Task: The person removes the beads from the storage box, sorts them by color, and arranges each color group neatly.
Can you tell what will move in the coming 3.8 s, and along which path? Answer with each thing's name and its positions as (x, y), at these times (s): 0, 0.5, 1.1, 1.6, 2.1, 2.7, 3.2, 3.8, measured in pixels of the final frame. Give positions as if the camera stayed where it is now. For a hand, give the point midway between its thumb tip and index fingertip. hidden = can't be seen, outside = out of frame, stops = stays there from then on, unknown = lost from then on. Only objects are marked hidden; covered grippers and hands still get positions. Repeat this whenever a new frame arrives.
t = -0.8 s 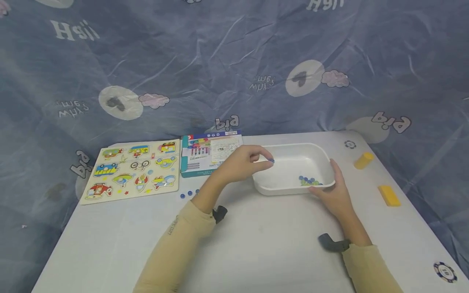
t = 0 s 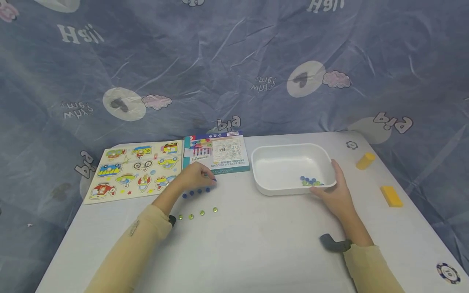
left hand: (220, 183) (222, 188) (222, 190) (227, 184) (275, 172) (303, 177) (308, 182) (309, 184)

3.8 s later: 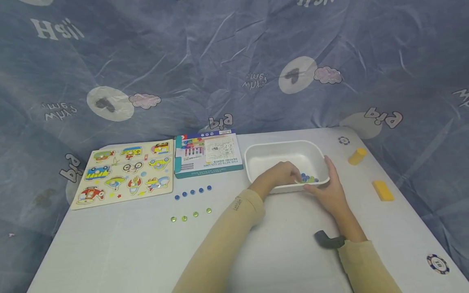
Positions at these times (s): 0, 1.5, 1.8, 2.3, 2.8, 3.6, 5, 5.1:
yellow-green glass bead: hidden (306, 173) (307, 163) (281, 152) (225, 171) (222, 206) stops
left hand: (303, 182) (313, 174) (312, 164) (287, 152) (232, 173) (227, 207) (250, 181) (260, 176)

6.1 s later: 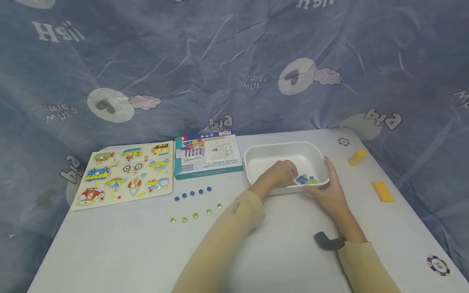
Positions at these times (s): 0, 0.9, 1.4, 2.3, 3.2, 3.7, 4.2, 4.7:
blue glass bead: hidden hidden (299, 179) (293, 159) (236, 172) (219, 184) stops
left hand: (302, 181) (305, 182) (305, 183) (299, 160) (242, 174) (225, 186) stops

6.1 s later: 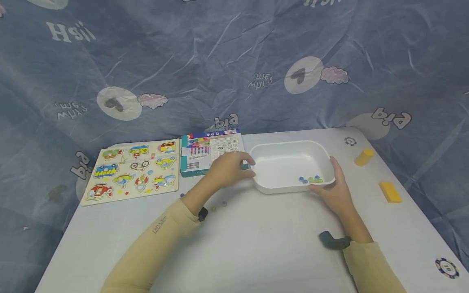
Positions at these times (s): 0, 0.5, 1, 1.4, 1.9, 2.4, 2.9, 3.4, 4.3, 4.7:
blue glass bead: hidden hidden hidden hidden hidden hidden hidden hidden (303, 159) (264, 161)
left hand: (259, 171) (293, 175) (303, 179) (305, 182) (307, 185) (308, 186) (307, 184) (310, 187) (308, 158) (270, 161)

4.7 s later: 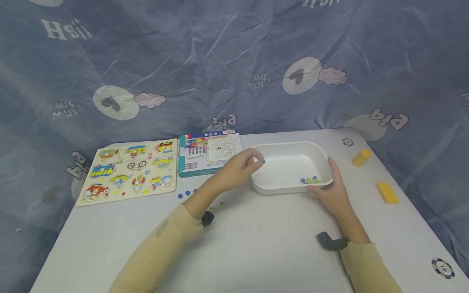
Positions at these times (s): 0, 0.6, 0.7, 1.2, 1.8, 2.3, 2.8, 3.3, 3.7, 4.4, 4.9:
blue glass bead: (262, 161) (177, 195) (175, 198) (175, 204) stops
left hand: (268, 161) (184, 197) (181, 199) (180, 206) (180, 208) (180, 207) (200, 188) (268, 176) (293, 176) (305, 181) (307, 181)

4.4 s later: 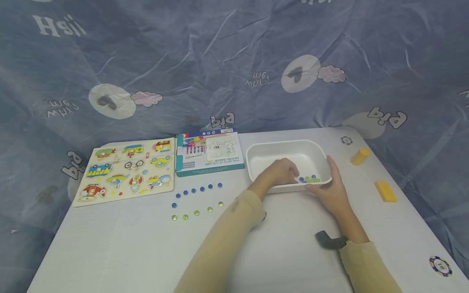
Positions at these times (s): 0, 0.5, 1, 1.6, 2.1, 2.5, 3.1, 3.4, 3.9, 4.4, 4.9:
blue glass bead: (301, 179) (301, 179) (304, 179) (305, 178) (305, 174) (301, 156) (224, 159) (193, 180) (183, 199) (184, 201) hidden
left hand: (304, 180) (306, 180) (310, 181) (311, 181) (311, 176) (307, 158) (231, 161) (199, 182) (189, 202) (189, 204) (191, 199)

